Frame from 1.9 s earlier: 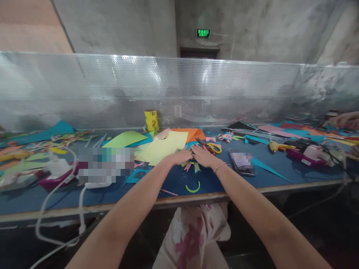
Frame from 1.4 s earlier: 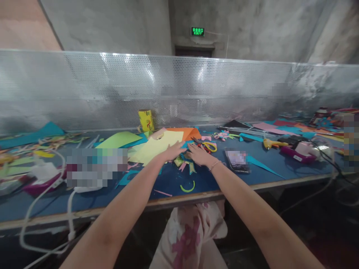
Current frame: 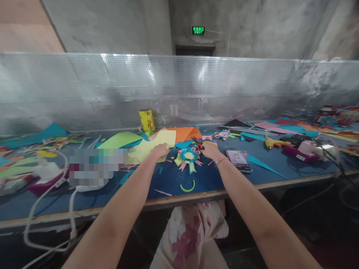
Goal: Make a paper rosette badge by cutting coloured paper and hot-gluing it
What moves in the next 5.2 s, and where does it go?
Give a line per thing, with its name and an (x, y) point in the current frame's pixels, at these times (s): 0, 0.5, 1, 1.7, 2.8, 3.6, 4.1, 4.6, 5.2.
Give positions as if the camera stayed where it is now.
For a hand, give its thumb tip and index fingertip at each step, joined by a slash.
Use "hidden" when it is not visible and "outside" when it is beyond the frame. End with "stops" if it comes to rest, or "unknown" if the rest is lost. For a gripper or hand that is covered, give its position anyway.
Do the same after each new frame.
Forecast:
pale yellow paper sheet: (154, 146) (157, 143) (157, 144) (153, 144) (157, 142) (176, 128) (192, 120) (193, 113) (180, 120)
red and yellow scissors: (202, 144) (202, 145) (201, 145) (201, 145) hidden (209, 136) (221, 133) (224, 130) (215, 134)
left hand: (169, 151)/(167, 146) (168, 150)/(168, 145) (167, 151)/(170, 146) (165, 152)/(167, 148) (168, 143)/(171, 141) (175, 145)/(184, 142) (172, 137)/(173, 127) (186, 137)/(189, 139) (184, 137)/(184, 136)
right hand: (201, 151)/(201, 151) (202, 151)/(201, 151) (204, 150)/(202, 148) (206, 151)/(206, 145) unknown

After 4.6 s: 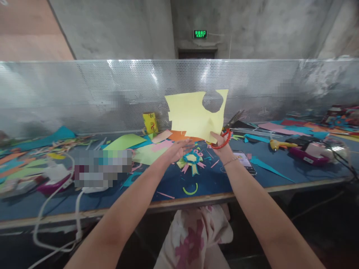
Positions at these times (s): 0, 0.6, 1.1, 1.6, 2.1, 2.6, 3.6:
pale yellow paper sheet: (195, 115) (182, 123) (178, 120) (173, 120) (168, 121) (184, 131) (172, 119)
red and yellow scissors: (227, 132) (217, 137) (218, 137) (226, 135) (221, 133) (221, 134) (213, 134)
left hand: (189, 139)/(192, 141) (187, 139)/(187, 138) (188, 140)/(184, 138) unknown
right hand: (211, 134)/(211, 127) (202, 140)/(202, 133) (203, 139)/(203, 132) (212, 132)/(213, 133) (207, 135)/(212, 137) (209, 133)/(214, 138) (204, 135)/(209, 139)

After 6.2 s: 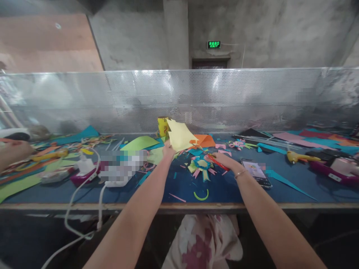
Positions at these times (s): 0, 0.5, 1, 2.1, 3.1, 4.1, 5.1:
pale yellow paper sheet: hidden (182, 124) (182, 111) (188, 107) (190, 105) (201, 111) (203, 119)
red and yellow scissors: (214, 159) (218, 152) (209, 157) (201, 156) (199, 159) (202, 157) (203, 155)
right hand: (205, 160)/(210, 163) (210, 147)/(212, 155) (206, 155)/(202, 164) (195, 153)/(198, 163) (195, 153)/(195, 165) (197, 150)/(198, 164) (197, 149)/(200, 162)

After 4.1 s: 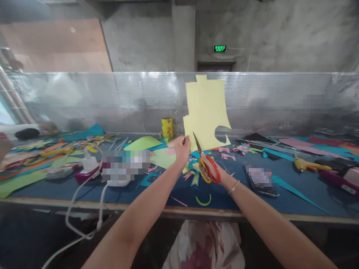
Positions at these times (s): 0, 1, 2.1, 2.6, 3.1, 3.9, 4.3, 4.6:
pale yellow paper sheet: (206, 113) (207, 121) hidden (208, 143) (197, 146) (198, 152) (197, 146) (198, 147)
left hand: (187, 137)/(187, 144) (193, 140)/(194, 148) unknown
right hand: (201, 153)/(201, 167) (201, 152)/(203, 165) (203, 151)/(205, 162) (204, 153)/(204, 166) (204, 152)/(204, 165) (200, 161)/(206, 174) stops

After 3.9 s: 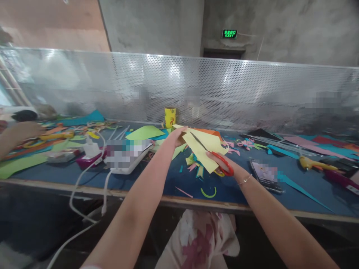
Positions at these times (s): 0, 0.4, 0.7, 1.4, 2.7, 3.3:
pale yellow paper sheet: (203, 144) (203, 138) (204, 139) (210, 142) (205, 134) (217, 144)
left hand: (188, 127)/(192, 129) (190, 124)/(192, 123) (191, 125)/(193, 124) (193, 128)/(194, 126) (194, 126)/(199, 124) (203, 131)/(201, 133)
right hand: (207, 154)/(212, 167) (205, 155)/(213, 166) (204, 155)/(213, 165) (205, 154)/(212, 163) (206, 153)/(212, 162) (211, 146)/(206, 152)

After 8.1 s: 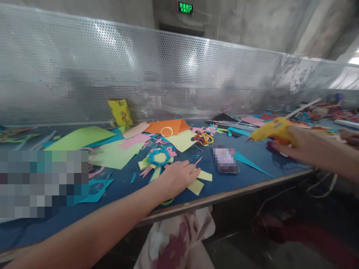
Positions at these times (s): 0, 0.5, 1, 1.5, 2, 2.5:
yellow hot glue gun: (273, 131) (220, 172) (219, 170) (221, 168) (231, 160) hidden
left hand: (189, 176)/(198, 172) (192, 177)/(196, 173) (190, 177)/(195, 174) (190, 178)/(195, 172) (185, 174)/(196, 168) (189, 169)/(200, 165)
right hand: (271, 145)/(282, 141) (228, 183)/(228, 176) (229, 181)/(230, 176) (235, 179)/(231, 175) (243, 170)/(242, 163) (240, 148)/(240, 149)

